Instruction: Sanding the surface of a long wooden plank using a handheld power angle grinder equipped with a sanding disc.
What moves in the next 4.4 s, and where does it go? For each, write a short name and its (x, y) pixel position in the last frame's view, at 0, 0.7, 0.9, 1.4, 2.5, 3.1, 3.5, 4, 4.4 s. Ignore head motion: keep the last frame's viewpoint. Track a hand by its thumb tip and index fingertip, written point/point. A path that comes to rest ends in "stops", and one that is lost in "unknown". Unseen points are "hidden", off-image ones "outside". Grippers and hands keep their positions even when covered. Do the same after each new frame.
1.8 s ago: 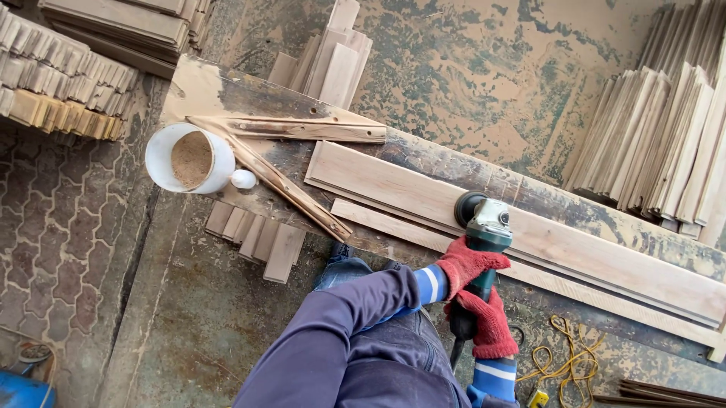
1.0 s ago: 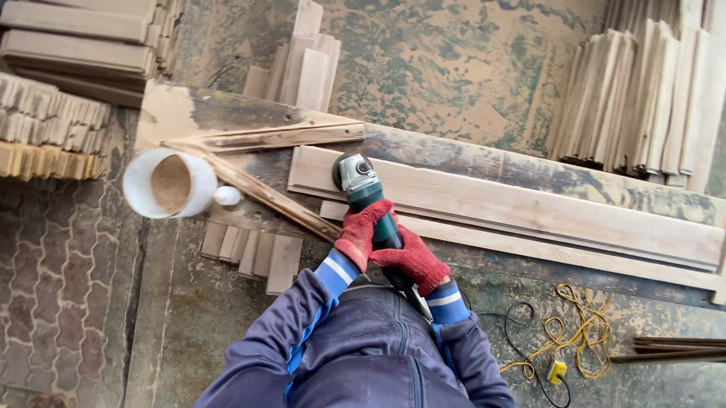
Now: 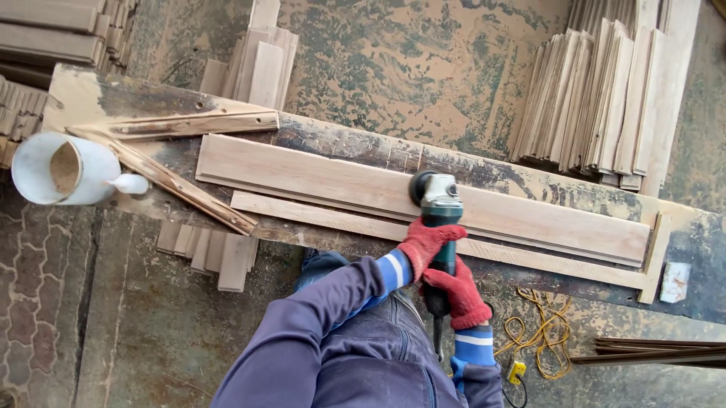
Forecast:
teal angle grinder with sanding disc: (440, 232) (449, 231) (469, 234) (470, 234) (432, 219) (434, 224) (382, 212) (463, 242) (429, 237)
left hand: (467, 234)/(449, 218) (473, 234)/(459, 221) (489, 237)/(479, 224) (489, 239)/(480, 227) (456, 224)/(440, 209) (453, 226)/(443, 213) (409, 213)/(395, 203) (482, 250)/(470, 233) (444, 250)/(439, 236)
right hand: (422, 277)/(433, 263) (428, 274)/(437, 263) (451, 273)/(451, 265) (450, 274)/(451, 265) (403, 264)/(417, 254) (407, 265)/(417, 255) (365, 259)/(380, 242) (431, 284)/(441, 270) (414, 288)/(417, 271)

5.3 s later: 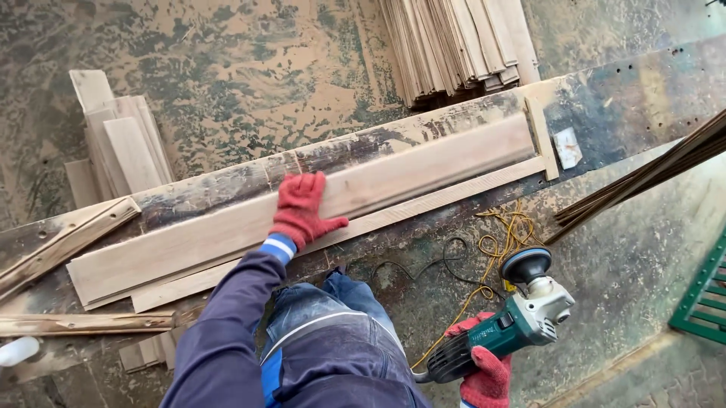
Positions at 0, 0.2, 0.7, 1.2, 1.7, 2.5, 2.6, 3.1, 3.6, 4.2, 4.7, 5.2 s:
teal angle grinder with sanding disc: (508, 323) (500, 309) (442, 263) (349, 260) (364, 232) (247, 271) (214, 288) (282, 257) (268, 261) (319, 244) (376, 239) (229, 294)
long pale wooden plank: (309, 207) (312, 211) (335, 211) (284, 227) (260, 229) (241, 242) (238, 242) (242, 237) (249, 234) (260, 230) (258, 229) (249, 233)
left hand: (347, 223)/(321, 175) (354, 218)/(324, 177) (164, 282)/(118, 278) (111, 299)/(62, 295) (130, 297)/(66, 287) (131, 297)/(68, 286) (129, 296)/(65, 286) (127, 296)/(65, 286) (132, 294)/(71, 283) stops
right hand: (474, 357)/(483, 319) (475, 340)/(478, 301) (422, 295)/(411, 258) (344, 292)/(342, 267) (355, 256)/(364, 240) (236, 307)/(250, 280) (204, 327)/(218, 293) (272, 288)/(284, 264) (260, 294)/(271, 267) (311, 269)/(318, 251) (367, 259)/(372, 248) (217, 339)/(233, 298)

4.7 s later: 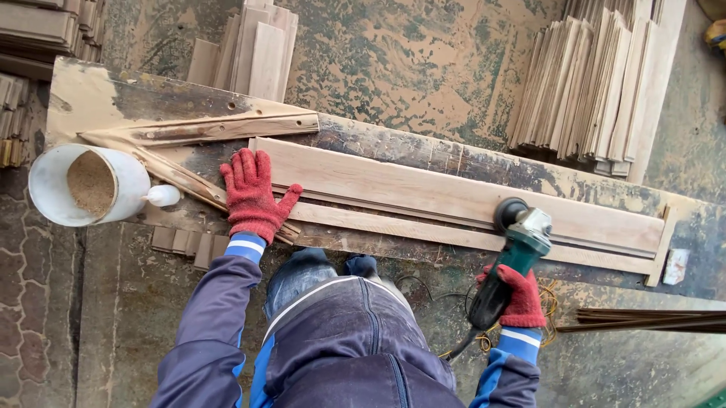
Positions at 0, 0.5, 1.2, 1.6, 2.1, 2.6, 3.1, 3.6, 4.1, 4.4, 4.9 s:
teal angle grinder with sanding disc: (517, 257) (397, 239) (530, 256) (450, 228) (391, 216) (443, 229) (376, 217) (472, 239) (449, 247) (420, 241) (323, 199)
left hand: (302, 191)/(261, 155) (300, 190)/(260, 155) (300, 190)/(261, 154) (298, 189)/(259, 152) (283, 187)/(263, 153) (283, 187)/(261, 152) (276, 186)/(257, 152) (278, 186)/(262, 154) (278, 186)/(263, 155) (277, 184)/(264, 152) (270, 182)/(253, 150)
right hand: (501, 270)/(505, 262) (376, 271)/(391, 242) (511, 267)/(514, 258) (431, 251)/(442, 233) (372, 250)/(384, 222) (426, 252)/(433, 232) (354, 251)/(368, 219) (454, 257)/(457, 247) (425, 268)/(437, 254) (401, 268)/(414, 247) (303, 235)/(317, 204)

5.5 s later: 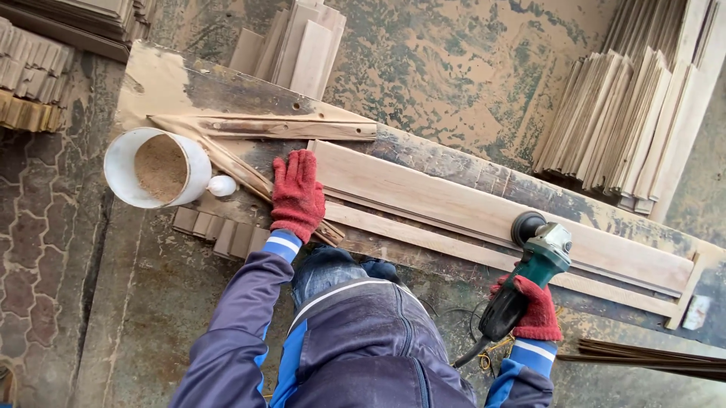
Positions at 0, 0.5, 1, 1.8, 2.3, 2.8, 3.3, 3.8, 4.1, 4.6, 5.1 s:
teal angle grinder with sanding disc: (534, 270) (425, 236) (443, 248) (412, 240) (548, 267) (497, 250) (591, 273) (536, 253) (474, 240) (562, 274) (625, 286)
long pale wooden plank: (499, 220) (505, 227) (508, 221) (520, 218) (516, 220) (514, 218) (510, 218) (508, 214) (509, 219) (514, 215) (527, 223)
left hand: (318, 186)/(310, 154) (320, 186)/(310, 150) (319, 186)/(312, 153) (316, 181)/(310, 151) (317, 182)/(314, 153) (313, 178)/(314, 149) (309, 178)/(319, 155) (302, 176)/(316, 154) (300, 175)/(312, 151) (485, 190)/(487, 172) (515, 206)/(515, 193)
right hand: (518, 283)/(516, 267) (403, 270)/(415, 240) (422, 278)/(434, 247) (394, 276)/(405, 242) (523, 278)/(527, 271) (474, 269)/(487, 250) (564, 282)/(569, 277) (515, 276)/(523, 257) (455, 267)/(462, 240) (535, 291)/(546, 274) (600, 296)/(607, 288)

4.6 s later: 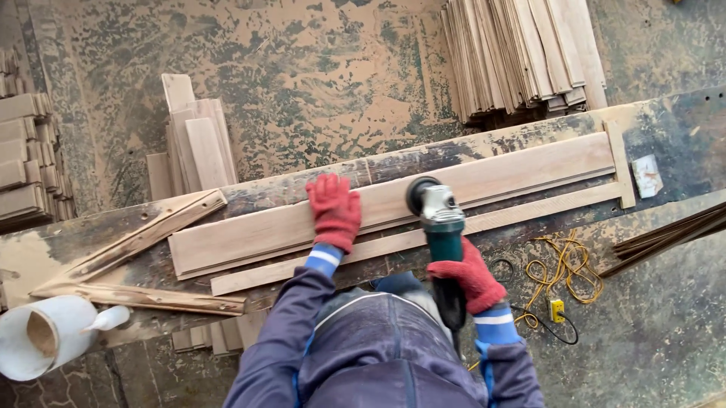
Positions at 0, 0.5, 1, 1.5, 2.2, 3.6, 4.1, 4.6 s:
teal angle grinder with sanding disc: (444, 239) (529, 211) (513, 216) (573, 194) (468, 218) (489, 205) (451, 223) (495, 214)
long pale wooden plank: (395, 203) (406, 204) (413, 199) (407, 201) (402, 200) (388, 209) (399, 205) (401, 207)
left hand: (355, 196)/(346, 181) (384, 197)/(378, 185) (385, 193)/(382, 183) (384, 190)/(381, 182) (379, 193)/(375, 183) (362, 199)/(365, 188) stops
right hand: (422, 271)/(435, 246) (508, 234)/(518, 220) (497, 242)/(503, 222) (555, 214)/(554, 206) (461, 248)/(464, 224) (474, 231)/(481, 215) (446, 253)/(448, 227) (482, 242)/(486, 225)

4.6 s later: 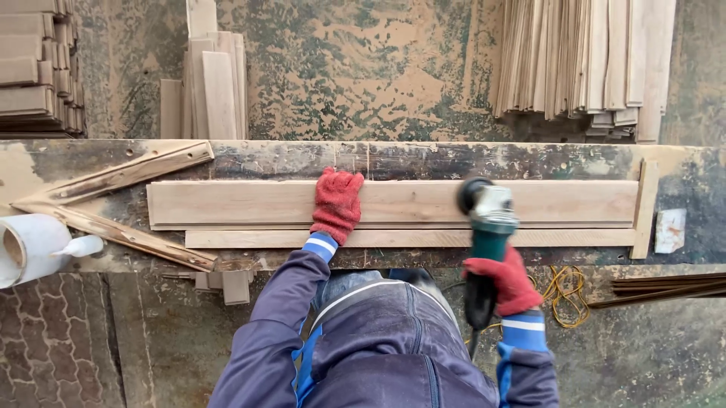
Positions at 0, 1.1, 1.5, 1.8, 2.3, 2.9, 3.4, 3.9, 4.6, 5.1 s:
teal angle grinder with sanding disc: (489, 239) (502, 233) (548, 246) (453, 248) (533, 234) (452, 232) (643, 239) (552, 233) (557, 213) (644, 221)
long pale wooden plank: (394, 204) (389, 202) (388, 201) (390, 198) (384, 199) (376, 196) (382, 199) (376, 199) (384, 190) (374, 196)
right hand: (466, 266)/(477, 248) (477, 257)/(488, 240) (523, 262)/(536, 249) (434, 276)/(447, 250) (503, 253)/(513, 244) (432, 259)/(444, 232) (611, 251)/(620, 242) (533, 256)/(541, 237) (538, 237)/(546, 220) (616, 237)/(620, 232)

